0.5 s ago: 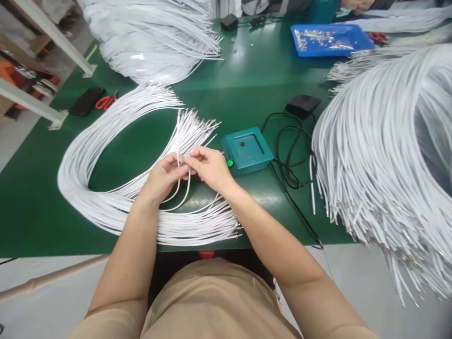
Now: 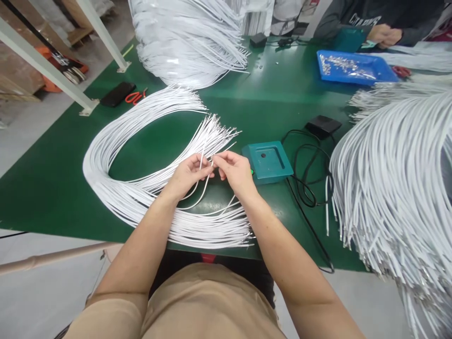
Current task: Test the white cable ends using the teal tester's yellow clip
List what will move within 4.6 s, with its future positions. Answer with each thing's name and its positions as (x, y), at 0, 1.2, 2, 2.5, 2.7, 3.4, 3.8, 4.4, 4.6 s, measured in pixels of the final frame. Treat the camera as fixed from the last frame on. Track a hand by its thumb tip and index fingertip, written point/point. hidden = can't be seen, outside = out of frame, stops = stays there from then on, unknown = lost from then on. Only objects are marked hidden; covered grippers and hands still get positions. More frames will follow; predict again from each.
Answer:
single white cable: (202, 158) (197, 161) (200, 161) (200, 164) (200, 164) (194, 163) (194, 163) (209, 191) (206, 191)
left hand: (214, 169)/(206, 166) (211, 167)/(200, 168) (211, 168)/(212, 156) (211, 171)/(212, 159) (210, 171)/(211, 159) (207, 168)/(206, 155) (209, 167)/(206, 166) (213, 174)/(217, 158) (214, 174)/(216, 160)
right hand: (214, 157)/(215, 161) (216, 156)/(217, 161) (217, 161)/(217, 161) (232, 163)/(226, 165) (232, 162)/(227, 165) (224, 160)/(223, 153) (190, 208)/(196, 210) (212, 157)/(217, 164) (214, 153)/(218, 158)

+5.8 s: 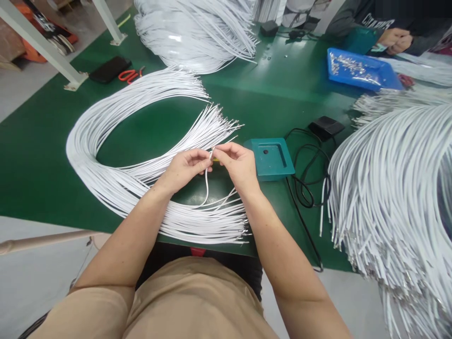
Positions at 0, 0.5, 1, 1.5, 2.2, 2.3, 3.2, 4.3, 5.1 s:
yellow test clip: (217, 161) (218, 159) (218, 158) (219, 157) (234, 143) stops
single white cable: (208, 187) (206, 189) (208, 189) (211, 189) (204, 172) (209, 185) (202, 219) hidden hidden
left hand: (214, 161)/(212, 157) (208, 162)/(212, 149) (208, 165)/(208, 151) (209, 167)/(209, 154) (209, 167)/(209, 156) (213, 176)/(212, 166) (175, 177)/(165, 156) (198, 173)/(198, 157) (197, 179)/(203, 170)
right hand: (215, 150)/(215, 151) (214, 154)/(212, 160) (229, 158)/(224, 157) (228, 156)/(225, 153) (196, 196)/(196, 191) (177, 219)/(181, 217) (233, 191)/(231, 163) (208, 206)/(209, 200) (216, 186)/(215, 189)

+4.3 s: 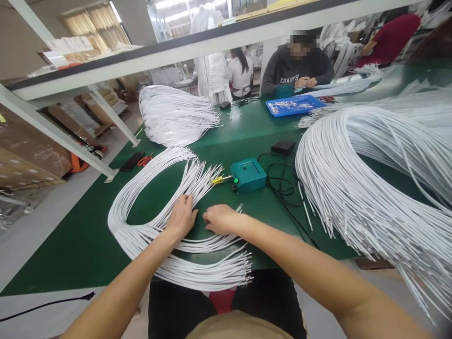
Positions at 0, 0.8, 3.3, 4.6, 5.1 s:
left hand: (195, 209)/(194, 197) (196, 215)/(200, 207) (157, 293)/(150, 292) unknown
right hand: (207, 231)/(208, 228) (209, 214)/(210, 216) (207, 213)/(207, 214) (200, 213)/(203, 212) (204, 215)/(205, 215)

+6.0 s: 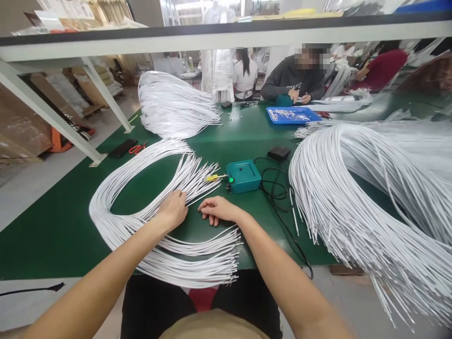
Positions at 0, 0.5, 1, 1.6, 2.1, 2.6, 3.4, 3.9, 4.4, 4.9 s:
small bunch of white cables: (180, 198) (183, 206) (180, 182) (193, 192) (190, 198) stops
left hand: (185, 205)/(186, 197) (184, 210)/(190, 207) (194, 172)/(198, 166) (205, 181)/(204, 177) (204, 182)/(199, 181) (205, 185)/(199, 183) (205, 184)/(199, 183) (203, 184)/(199, 183) (203, 183)/(198, 182) (201, 182)/(202, 174)
right hand: (201, 211)/(199, 212) (199, 211)/(197, 212) (193, 204)/(190, 203) (204, 172)/(203, 175) (201, 175)/(203, 179) (209, 167)/(206, 175) (203, 177)/(200, 174) (204, 176)/(205, 178) (204, 176)/(202, 179) (209, 175)/(208, 174)

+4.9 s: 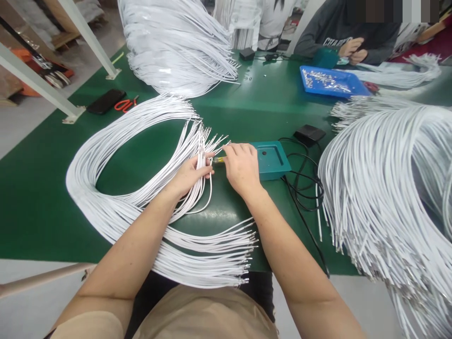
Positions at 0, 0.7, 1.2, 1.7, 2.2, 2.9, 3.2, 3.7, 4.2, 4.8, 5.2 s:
yellow test clip: (220, 160) (222, 160) (221, 160) (225, 159) (231, 157) (231, 157) (231, 157) (231, 157) (231, 157) (225, 159) (223, 160)
single white cable: (210, 194) (210, 194) (211, 193) (215, 191) (220, 218) stops
left hand: (214, 167)/(214, 155) (216, 166)/(215, 157) (217, 167)/(215, 160) (214, 165)/(211, 153) (213, 165)/(212, 156) (221, 170)/(210, 165) (221, 168)/(213, 166) (222, 169)/(214, 167) (219, 168)/(211, 165) (216, 166)/(217, 157) (218, 166)/(215, 156)
right hand: (225, 157)/(222, 155) (233, 159)/(229, 160) (235, 154)/(234, 151) (218, 166)/(218, 164) (206, 187)/(211, 194) (215, 160)/(218, 161) (219, 157)/(218, 160) (221, 150)/(216, 159) (222, 152)/(219, 163) (216, 161)/(214, 162) (233, 159)/(227, 157)

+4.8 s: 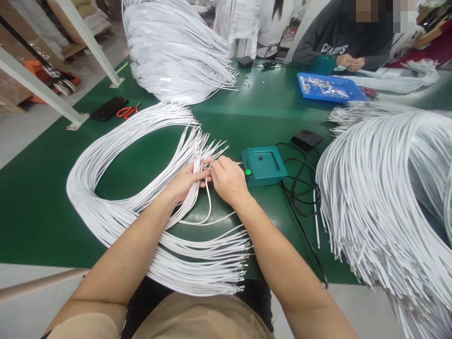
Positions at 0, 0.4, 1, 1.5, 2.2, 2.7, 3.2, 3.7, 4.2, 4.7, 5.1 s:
single white cable: (210, 202) (212, 199) (211, 200) (211, 199) (207, 179) (206, 216) stops
left hand: (212, 171)/(213, 163) (214, 171)/(212, 162) (212, 171)/(211, 161) (214, 171)/(212, 162) (210, 168)/(208, 164) (208, 178)/(210, 166) (209, 178)/(204, 172) (209, 178)/(202, 172) (209, 176)/(201, 170) (209, 176)/(203, 170) (207, 174)/(208, 158)
right hand: (212, 167)/(210, 168) (229, 164)/(224, 162) (228, 163)/(225, 164) (237, 158)/(239, 146) (187, 204)/(194, 205) unknown

